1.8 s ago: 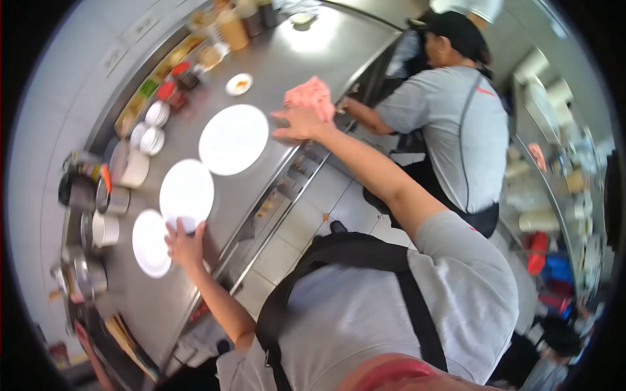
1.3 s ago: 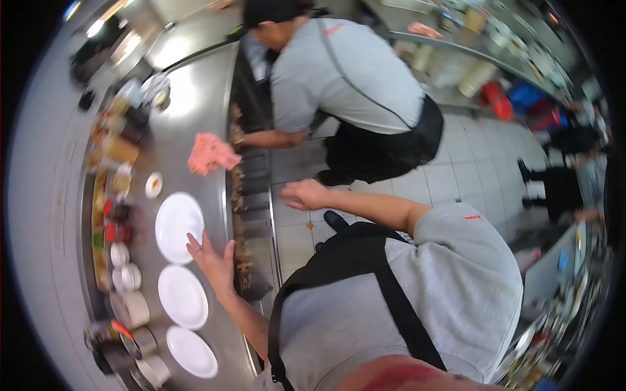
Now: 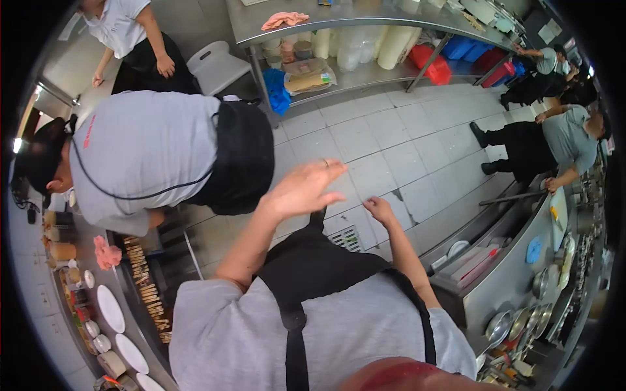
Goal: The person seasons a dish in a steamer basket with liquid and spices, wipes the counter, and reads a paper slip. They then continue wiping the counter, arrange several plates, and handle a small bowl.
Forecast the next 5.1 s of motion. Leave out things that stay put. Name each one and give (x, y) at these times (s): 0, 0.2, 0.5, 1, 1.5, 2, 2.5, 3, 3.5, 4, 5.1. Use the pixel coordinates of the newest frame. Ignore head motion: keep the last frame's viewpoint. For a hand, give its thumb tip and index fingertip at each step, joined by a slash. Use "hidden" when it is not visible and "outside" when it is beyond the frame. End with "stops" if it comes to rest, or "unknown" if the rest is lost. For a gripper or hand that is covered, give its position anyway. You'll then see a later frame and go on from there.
pink cleaning cloth: (285, 20) (285, 20) (285, 20) (288, 17) (287, 21) (293, 9) (301, 19) outside (380, 11) (439, 8) (351, 6)
left hand: (342, 197)/(343, 166) (356, 114)/(351, 90) (370, 59)/(366, 43) (306, 19)/(295, 13) (300, 21)/(290, 14) (297, 9)/(290, 5) (291, 9)/(280, 7) (294, 15)/(282, 16) outside outside outside
right hand: (364, 202)/(368, 201) (369, 156)/(371, 155) (407, 190)/(411, 195) (433, 102)/(434, 106) (325, 1)/outside outside (311, 15)/(305, 13) outside (385, 19)/(380, 7) (439, 12)/(439, 7) (360, 10)/(351, 3)

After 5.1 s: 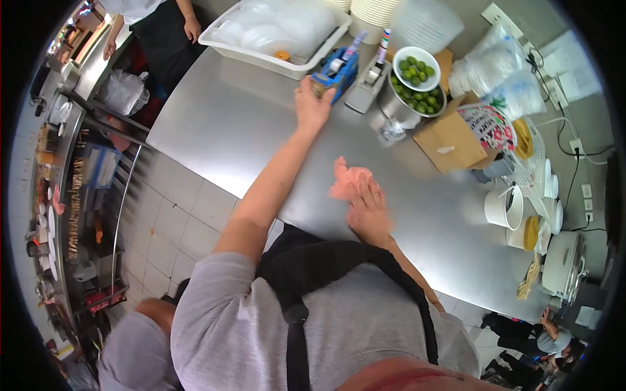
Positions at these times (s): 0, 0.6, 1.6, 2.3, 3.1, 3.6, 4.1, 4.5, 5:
pink cleaning cloth: (352, 184) (307, 134) (184, 108) (172, 133) (171, 139) (289, 178) (303, 177) (300, 179) (310, 175)
blue tape dispenser: (334, 75) (345, 68) stops
left hand: (330, 89)/(307, 72) (268, 99)/(268, 101) (157, 115)/(152, 108) (156, 116)/(152, 107) (156, 115)/(156, 107) (164, 110)/(161, 102) (167, 110)/(165, 104) (166, 112)/(163, 109) (171, 111)/(169, 107)
right hand: (354, 203)/(353, 182) (301, 150)/(298, 127) (177, 122)/(172, 107) (161, 153)/(150, 132) (166, 157)/(158, 139) (266, 184)/(269, 168) (284, 187)/(293, 173) (281, 186)/(288, 172) (291, 188)/(302, 175)

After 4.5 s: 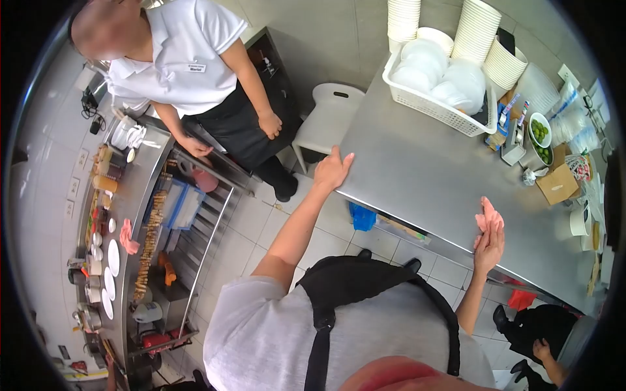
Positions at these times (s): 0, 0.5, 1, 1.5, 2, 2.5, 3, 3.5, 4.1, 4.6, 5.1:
right hand: (489, 229)/(494, 217) (490, 230)/(498, 218) (431, 340)/(434, 342) (377, 349)/(377, 350) (379, 350)/(380, 351) (397, 345)/(397, 345) (385, 356)/(384, 357) (391, 349)/(391, 350) stops

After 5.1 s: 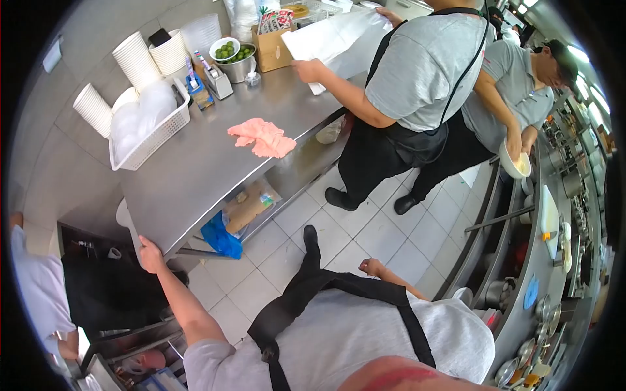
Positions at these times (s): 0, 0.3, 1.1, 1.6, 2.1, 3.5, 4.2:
pink cleaning cloth: (262, 137) (262, 137) (258, 135) (259, 138) (258, 138) (258, 137) (168, 250)
left hand: (140, 233)/(145, 245) (140, 232)/(145, 246) (144, 236)/(146, 250) (144, 225)/(134, 238) (138, 223)/(133, 231) (139, 221)/(133, 230) (147, 268)/(153, 274)
right hand: (359, 265)/(361, 264) (356, 267)/(359, 267) (252, 128)/(257, 125) (257, 126)/(259, 123) (258, 127)/(260, 122) (255, 127)/(258, 124) (170, 253)/(159, 247)

